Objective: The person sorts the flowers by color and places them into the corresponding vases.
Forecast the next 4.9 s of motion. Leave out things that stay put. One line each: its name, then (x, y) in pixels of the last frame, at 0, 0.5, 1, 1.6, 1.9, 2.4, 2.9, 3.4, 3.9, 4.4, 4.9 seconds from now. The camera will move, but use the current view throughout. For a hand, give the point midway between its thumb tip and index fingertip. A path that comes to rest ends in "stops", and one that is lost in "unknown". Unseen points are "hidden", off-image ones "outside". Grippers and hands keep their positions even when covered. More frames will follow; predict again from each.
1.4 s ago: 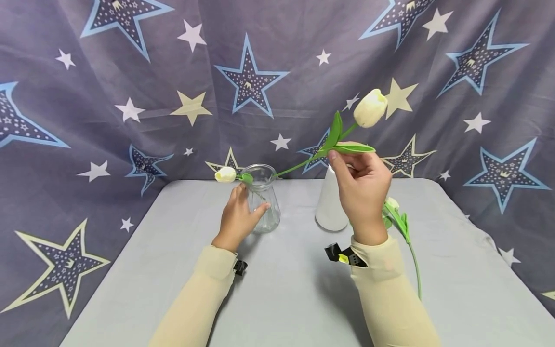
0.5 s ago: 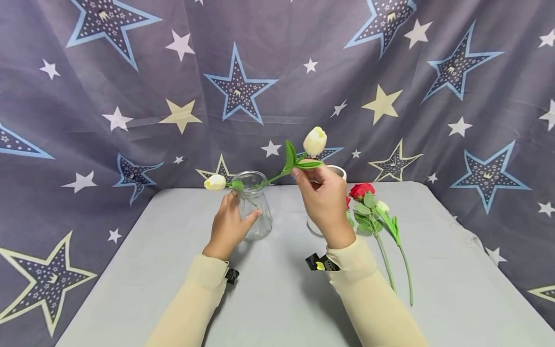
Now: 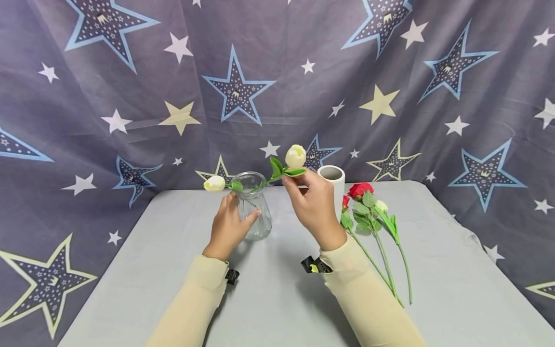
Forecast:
white tulip: (281, 171) (277, 177) (268, 183) (255, 184) (252, 183) (246, 182) stops
right hand: (277, 175) (269, 182) (261, 187) (256, 190) (253, 191) (250, 192) (248, 192) (252, 192) (263, 195) (272, 206) (292, 212)

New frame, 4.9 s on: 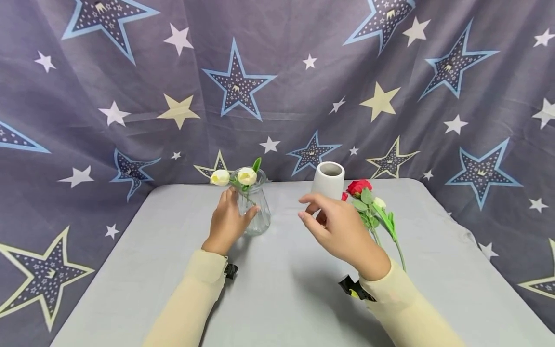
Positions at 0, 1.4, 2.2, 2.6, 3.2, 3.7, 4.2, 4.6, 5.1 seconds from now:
white tulip: (394, 234) (394, 234) (394, 234) (383, 211) (383, 213) (383, 213) (382, 213) (386, 215) (393, 210)
right hand: (292, 208) (359, 193) (372, 209) (376, 216) (377, 218) (379, 220) (380, 222) (384, 224) (386, 218)

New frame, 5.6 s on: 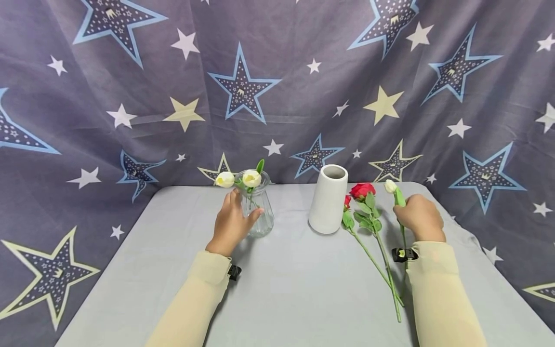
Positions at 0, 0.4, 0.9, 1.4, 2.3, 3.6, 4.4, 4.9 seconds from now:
white tulip: (401, 207) (404, 198) (406, 189) (403, 191) (387, 189) (358, 164) (333, 166) (330, 166)
right hand: (393, 213) (395, 203) (398, 188) (399, 180) (389, 172) (361, 159) (336, 165) (332, 168)

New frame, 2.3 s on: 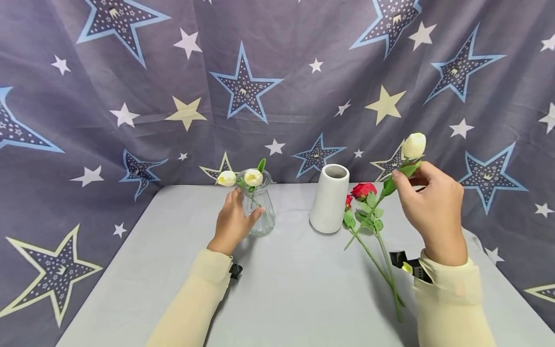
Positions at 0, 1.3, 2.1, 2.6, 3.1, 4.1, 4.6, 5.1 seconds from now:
white tulip: (388, 189) (359, 163) (335, 165) (331, 166) (324, 168) (308, 174) (295, 169) (289, 173)
right hand: (390, 172) (363, 159) (338, 165) (333, 168) (327, 171) (307, 177) (292, 169) (281, 172)

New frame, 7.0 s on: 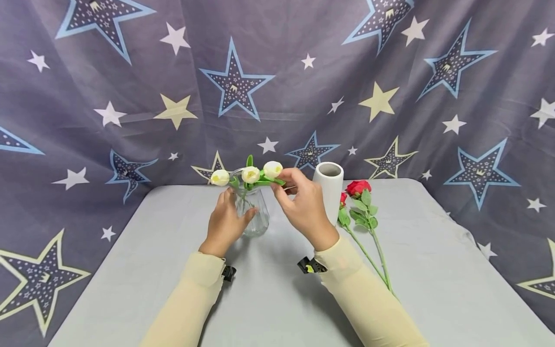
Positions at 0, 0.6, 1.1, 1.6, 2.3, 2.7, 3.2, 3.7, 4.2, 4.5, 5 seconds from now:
left hand: (241, 197) (241, 197) (241, 196) (241, 196) (237, 207) (246, 211) (254, 211) (263, 214) (280, 208) (290, 204) (302, 197)
right hand: (267, 181) (259, 187) (257, 189) (259, 187) (277, 189) (291, 192) (302, 199) (327, 193) (339, 190) (343, 191) (344, 192)

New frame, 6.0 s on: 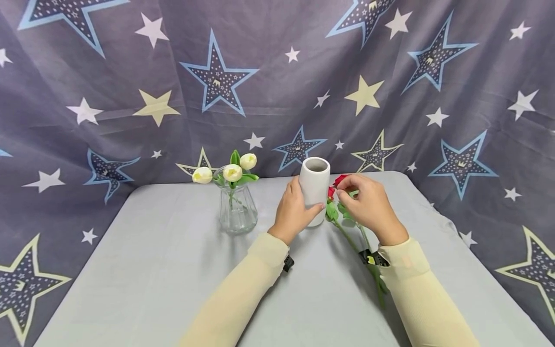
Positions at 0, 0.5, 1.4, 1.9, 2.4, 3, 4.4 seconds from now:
red rose: (343, 232) (343, 232) (334, 216) (334, 216) (336, 213) (339, 207) (350, 175)
right hand: (331, 190) (332, 198) (337, 226) (337, 228) (340, 226) (337, 218) (342, 181)

